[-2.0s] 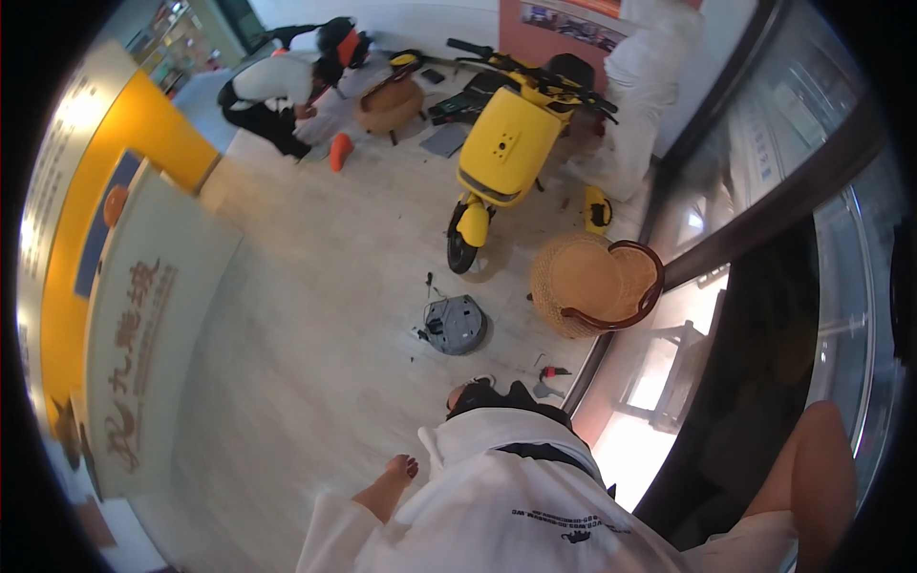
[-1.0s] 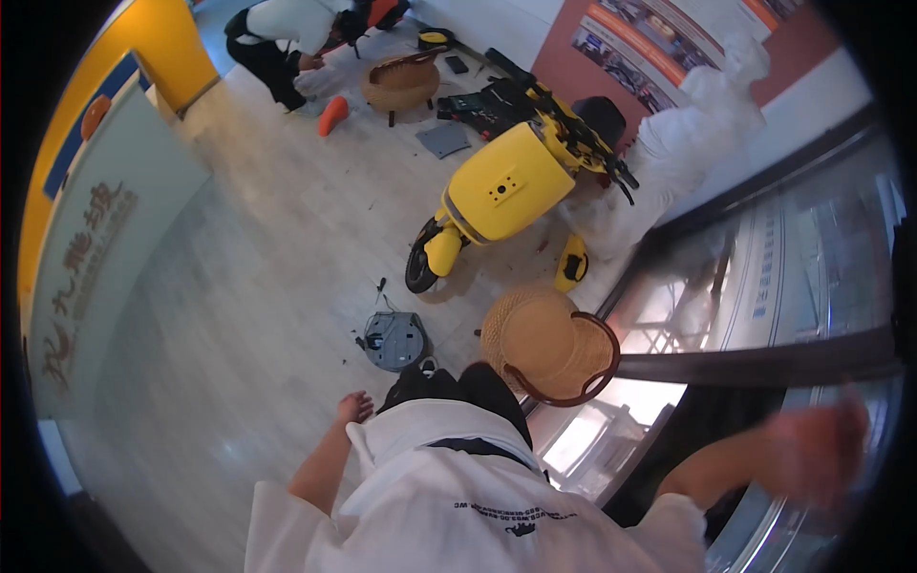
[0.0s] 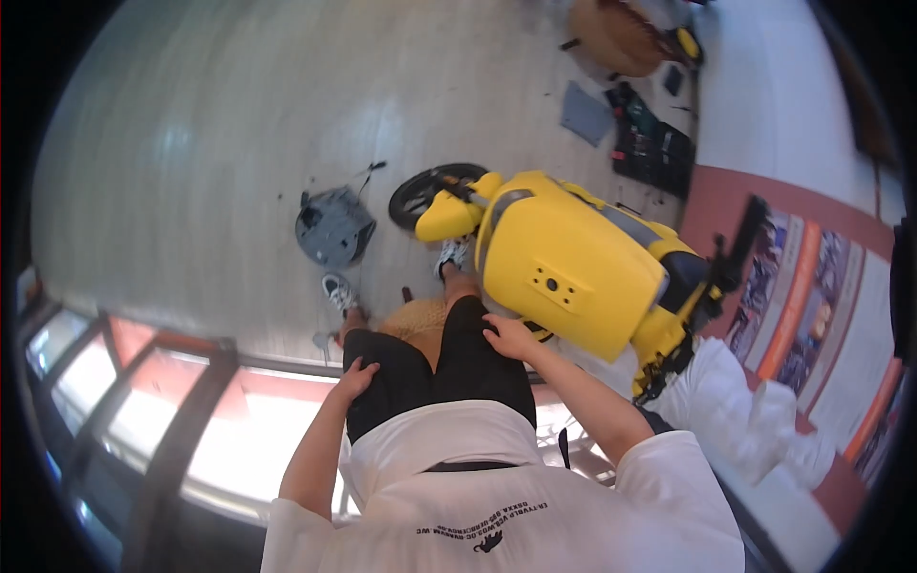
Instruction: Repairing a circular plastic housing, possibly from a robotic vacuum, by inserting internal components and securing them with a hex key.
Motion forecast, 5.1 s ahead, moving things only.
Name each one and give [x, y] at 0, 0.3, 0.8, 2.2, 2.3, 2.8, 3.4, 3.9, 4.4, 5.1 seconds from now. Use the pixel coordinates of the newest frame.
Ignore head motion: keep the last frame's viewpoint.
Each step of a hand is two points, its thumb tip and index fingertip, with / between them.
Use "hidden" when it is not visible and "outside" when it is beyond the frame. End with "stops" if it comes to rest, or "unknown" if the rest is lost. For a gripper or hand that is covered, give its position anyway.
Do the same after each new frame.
black module with cable: [305, 201] [305, 201] [305, 201] [305, 201] [305, 201] [305, 201] [311, 195] [293, 191] [312, 233] [285, 230]
left hand: [378, 361]/[359, 350] [381, 378]/[353, 364] [347, 362]/[345, 349] [345, 280]/[330, 267] [339, 256]/[325, 242] [354, 255]/[354, 247] [358, 251]/[353, 241] [329, 249]/[319, 240] [316, 229]/[307, 215] [281, 226]/[265, 218]
right hand: [483, 331]/[484, 312] [457, 323]/[467, 292] [414, 299]/[412, 274] [373, 240]/[371, 212] [363, 227]/[360, 197] [331, 205]/[324, 179] [332, 192]/[329, 184] [305, 181]/[302, 173] [313, 200]/[311, 198] [305, 207]/[296, 210]

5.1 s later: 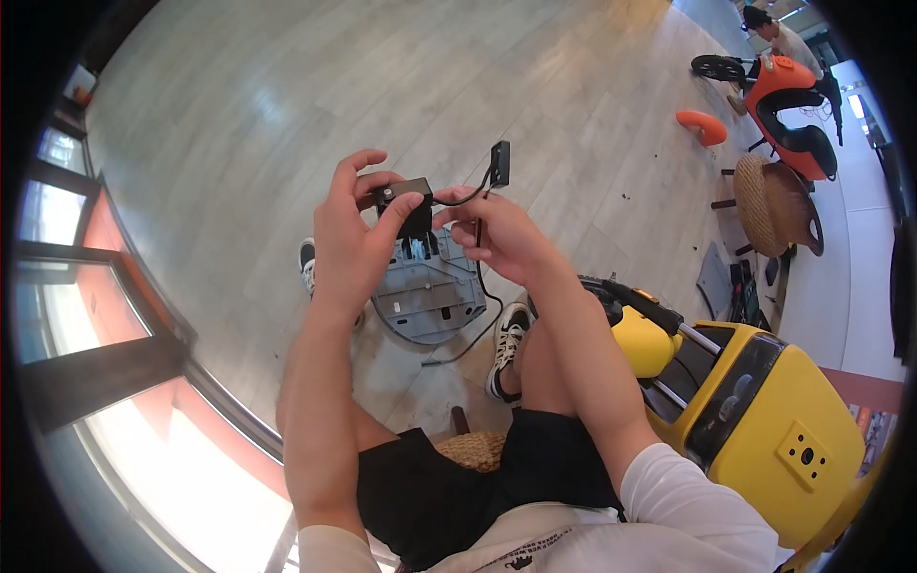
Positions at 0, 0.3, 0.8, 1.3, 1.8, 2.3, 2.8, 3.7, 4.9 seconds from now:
black module with cable: [408, 206] [409, 197] [420, 196] [403, 180] [410, 204] [433, 200] [454, 199] [403, 240] [406, 237]
left hand: [412, 192]/[385, 158] [408, 168]/[389, 162] [417, 165]/[401, 163] [410, 176]/[375, 142] [394, 193]/[404, 191] [444, 228]/[413, 176] [471, 231]/[444, 172] [422, 259]/[409, 224] [420, 244]/[399, 245]
right hand: [459, 200]/[434, 197] [445, 202]/[427, 196] [435, 207]/[435, 183] [443, 190]/[444, 194] [469, 172]/[470, 168] [469, 170]/[475, 167] [480, 166]/[487, 165] [417, 222]/[422, 208] [433, 233]/[420, 206]

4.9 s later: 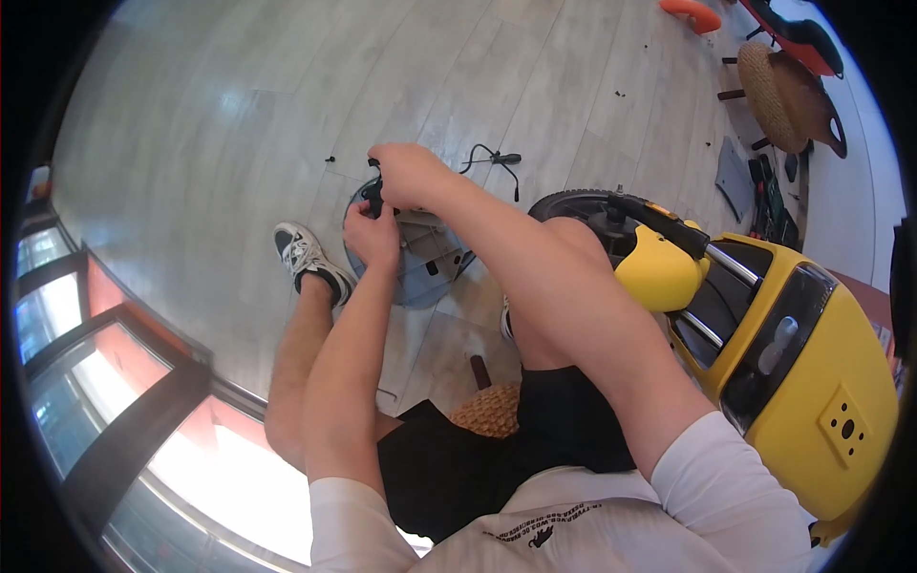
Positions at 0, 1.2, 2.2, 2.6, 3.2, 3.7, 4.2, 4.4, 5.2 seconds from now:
gray circular plastic housing: [420, 255] [410, 242] [404, 245] [410, 239] [259, 323] hidden outside outside outside
black module with cable: [372, 196] [384, 202] [374, 235] [378, 247] [230, 214] outside [469, 547] [476, 553] outside
left hand: [390, 199]/[369, 206] [390, 204]/[347, 200] [391, 236]/[348, 242] [384, 248]/[369, 262] [261, 235]/[273, 212] outside outside/[441, 543] [377, 565]/[354, 548] [434, 555]/[431, 556]
right hand: [394, 188]/[374, 161] [414, 194]/[405, 176] [443, 219]/[443, 196] [436, 217]/[431, 188] [372, 49]/[339, 22] unknown

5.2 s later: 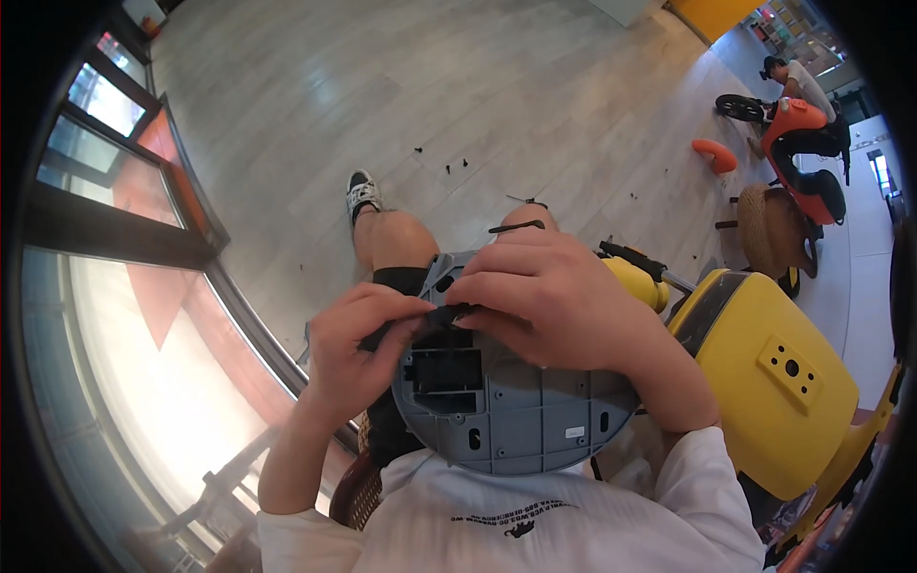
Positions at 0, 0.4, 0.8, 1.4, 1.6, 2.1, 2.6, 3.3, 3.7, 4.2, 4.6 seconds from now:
left hand: [415, 324]/[424, 301] [434, 391]/[420, 327] [430, 385]/[411, 323] [418, 357]/[426, 318] [419, 357]/[435, 325] [442, 331]/[435, 275] [443, 340]/[437, 279] [445, 344]/[436, 279] [446, 341]/[444, 276] [433, 337]/[439, 278] [431, 339]/[433, 267]
right hand: [473, 320]/[459, 297] [477, 341]/[485, 320] [478, 356]/[469, 339] [480, 345]/[476, 331] [486, 351]/[472, 336] [484, 355]/[473, 340] [489, 357]/[488, 348] [473, 343]/[473, 327] [463, 336]/[463, 323] [460, 344]/[454, 323] [466, 333]/[466, 320]

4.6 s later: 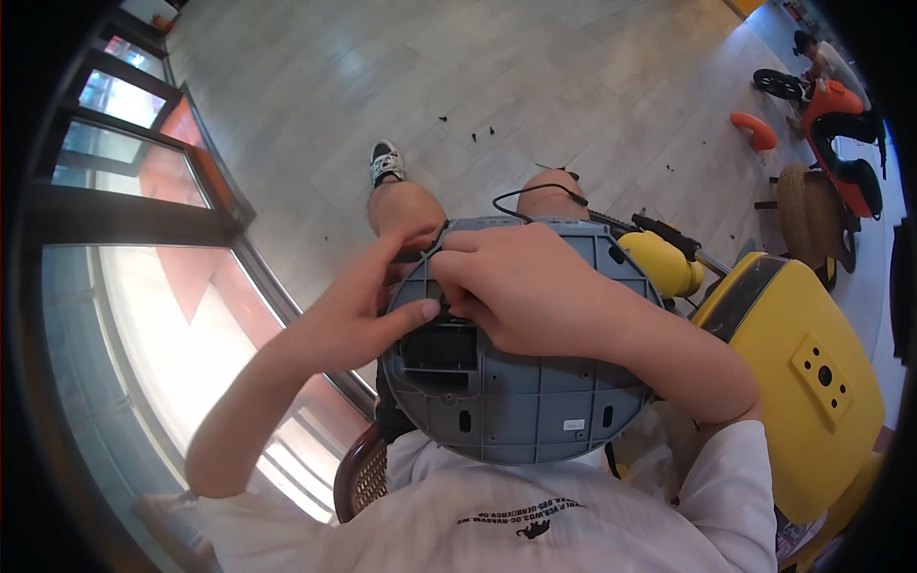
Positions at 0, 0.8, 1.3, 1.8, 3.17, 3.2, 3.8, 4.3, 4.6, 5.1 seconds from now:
gray circular plastic housing: [513, 362] [515, 354] [515, 333] [534, 340] [490, 311] [490, 314] [503, 309] [502, 318] [497, 310] [490, 304]
black module with cable: [440, 348] [437, 347] [418, 335] hidden [451, 330] [450, 325] [518, 307] [438, 311] [423, 290] [416, 285]
left hand: [430, 312]/[436, 234] [423, 339]/[409, 271] [394, 306]/[391, 244] [470, 299]/[455, 215] [483, 282]/[424, 198] [475, 280]/[425, 200] [478, 471]/[475, 448] [467, 494]/[498, 467] [472, 476]/[488, 447] [465, 459]/[479, 431]
right hand: [466, 307]/[464, 293] [440, 305]/[449, 288] [586, 208]/[572, 179] [566, 201]/[521, 213] [521, 285]/[476, 222] [524, 287]/[479, 224] [542, 232]/[514, 180] [481, 238]/[472, 189] [475, 231]/[473, 188] [463, 229]/[464, 189]

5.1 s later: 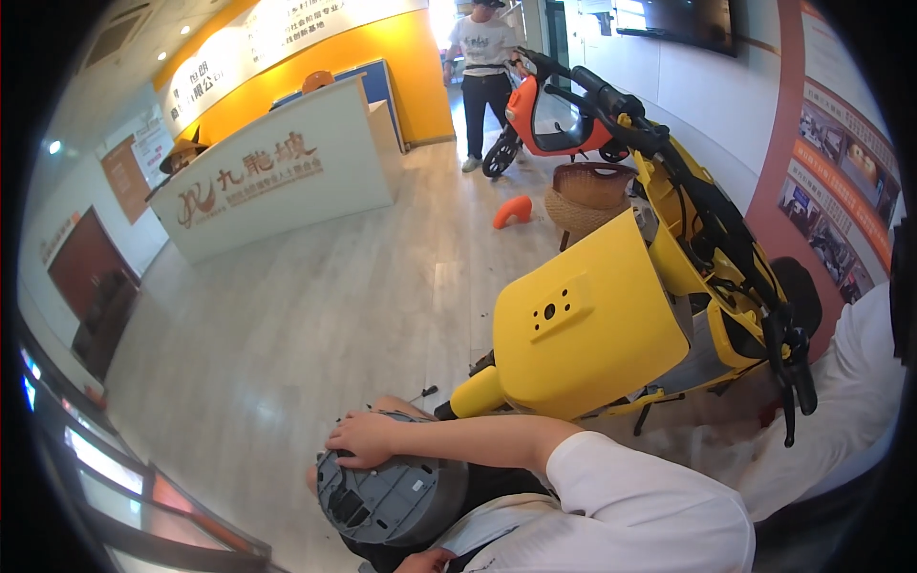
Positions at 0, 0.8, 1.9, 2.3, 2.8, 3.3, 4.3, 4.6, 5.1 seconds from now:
gray circular plastic housing: [390, 491] [388, 493] [418, 460] [446, 442] [434, 454] [378, 490] [336, 487] [394, 494] [393, 485]
black module with cable: [345, 504] [362, 514] hidden hidden hidden hidden [312, 494] [362, 525] hidden
gray plastic cover plate: hidden hidden outside outside outside [314, 555] [330, 457] [345, 490] [366, 514]
left hand: outside/[453, 559] outside/[444, 551] [400, 570]/outside [394, 568]/outside [392, 568]/outside [319, 557]/[310, 559] [323, 494]/[299, 452] [357, 523]/[329, 508] [362, 521]/[338, 509]
right hand: [341, 466]/[333, 450] [352, 471]/[340, 454] [372, 425]/[351, 400] [395, 395]/[365, 377] [390, 413]/[358, 392] [358, 453]/[343, 433] [339, 458]/[295, 430] [357, 478]/[309, 471] [388, 507]/[325, 500]

